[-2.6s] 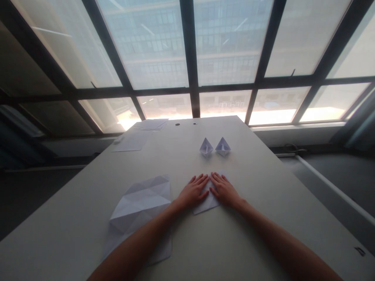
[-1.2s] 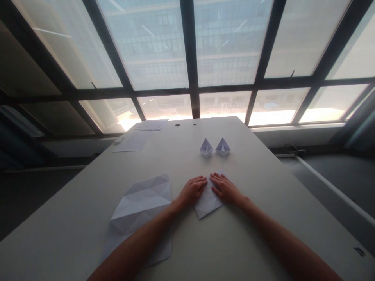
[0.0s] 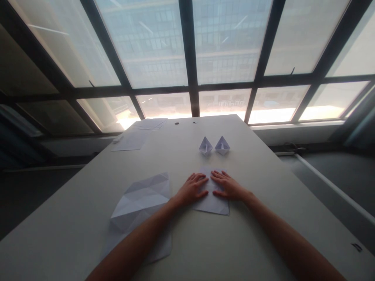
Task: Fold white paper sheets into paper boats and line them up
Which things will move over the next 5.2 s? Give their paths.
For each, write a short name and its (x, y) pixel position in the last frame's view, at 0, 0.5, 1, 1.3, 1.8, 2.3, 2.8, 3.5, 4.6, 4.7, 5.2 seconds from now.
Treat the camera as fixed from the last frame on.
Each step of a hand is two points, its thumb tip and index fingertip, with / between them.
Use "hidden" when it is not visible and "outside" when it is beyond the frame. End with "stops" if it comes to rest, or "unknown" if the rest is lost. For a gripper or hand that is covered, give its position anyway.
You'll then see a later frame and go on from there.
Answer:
folded white paper sheet: (210, 191) (210, 189) (209, 186) (209, 186) (210, 185) (211, 185) (209, 185) (210, 186) (207, 185) stops
left hand: (207, 192)/(209, 179) (207, 191)/(208, 176) (205, 183)/(205, 180) (200, 176)/(198, 184) (196, 174)/(198, 170) (209, 191)/(211, 177) (208, 191)/(205, 176) (206, 188)/(198, 173) (210, 192)/(205, 175) (208, 188)/(202, 174) (202, 183)/(203, 174)
right hand: (214, 193)/(210, 176) (212, 192)/(211, 174) (215, 183)/(212, 182) (216, 177)/(215, 179) (221, 173)/(219, 166) (217, 181)/(213, 170) (212, 186)/(213, 174) (218, 181)/(222, 170) (211, 188)/(208, 176) stops

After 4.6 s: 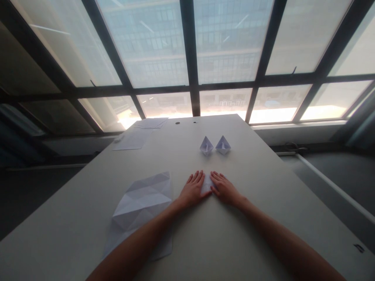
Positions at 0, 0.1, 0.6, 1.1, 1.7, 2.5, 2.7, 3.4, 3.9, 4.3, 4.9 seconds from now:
left hand: (211, 191)/(206, 174) (208, 188)/(203, 173) (203, 183)/(204, 174) (206, 188)/(207, 176) (205, 182)/(205, 176) (211, 189)/(215, 185) (208, 185)/(212, 184) (203, 184)/(207, 177) (208, 189)/(212, 178) stops
right hand: (212, 188)/(209, 176) (212, 187)/(209, 176) (213, 186)/(210, 175) (216, 181)/(218, 171) (210, 188)/(212, 174) (219, 174)/(219, 182) (223, 171)/(224, 179) (224, 179)/(220, 171) (212, 185)/(211, 175) (217, 180)/(219, 171) (222, 177)/(216, 166)

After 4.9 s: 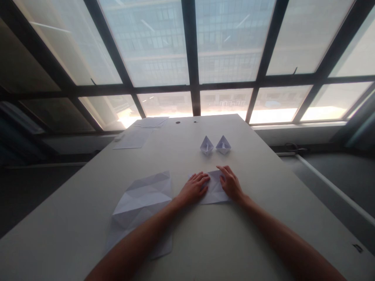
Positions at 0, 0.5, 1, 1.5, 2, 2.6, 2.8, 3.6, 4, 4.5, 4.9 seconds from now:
left hand: (207, 188)/(211, 179) (206, 185)/(208, 175) (209, 189)/(211, 175) (208, 187)/(210, 176) (206, 186)/(209, 175) (209, 188)/(212, 179) (209, 188)/(212, 179) (211, 195)/(216, 181) (211, 194)/(215, 180) stops
right hand: (222, 176)/(216, 166) (212, 185)/(209, 187) (210, 188)/(210, 173) (224, 179)/(217, 170) (212, 185)/(208, 177) (223, 179)/(218, 171) (215, 183)/(214, 172) (218, 179)/(213, 173) (218, 180)/(213, 173) (213, 184)/(213, 173) (221, 179)/(214, 172)

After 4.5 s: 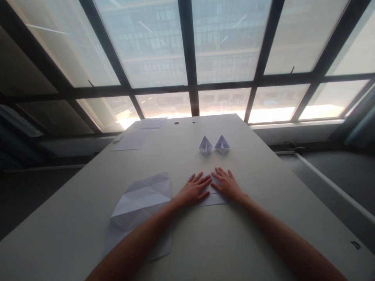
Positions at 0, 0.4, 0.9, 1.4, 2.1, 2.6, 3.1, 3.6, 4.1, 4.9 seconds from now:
right hand: (212, 184)/(212, 173) (220, 179)/(213, 171) (210, 189)/(211, 174) (209, 189)/(207, 175) (217, 179)/(217, 170) (213, 183)/(213, 172) (216, 186)/(210, 175) (228, 192)/(224, 171) (225, 176)/(223, 167) (210, 189)/(209, 175)

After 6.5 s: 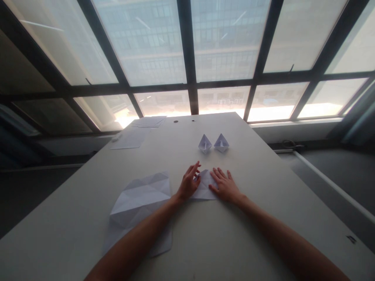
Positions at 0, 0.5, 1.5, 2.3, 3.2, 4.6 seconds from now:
left hand: (199, 176)/(201, 162) (205, 186)/(212, 178) (195, 176)/(200, 168) (208, 188)/(211, 176) (208, 187)/(214, 179) (207, 185)/(213, 180)

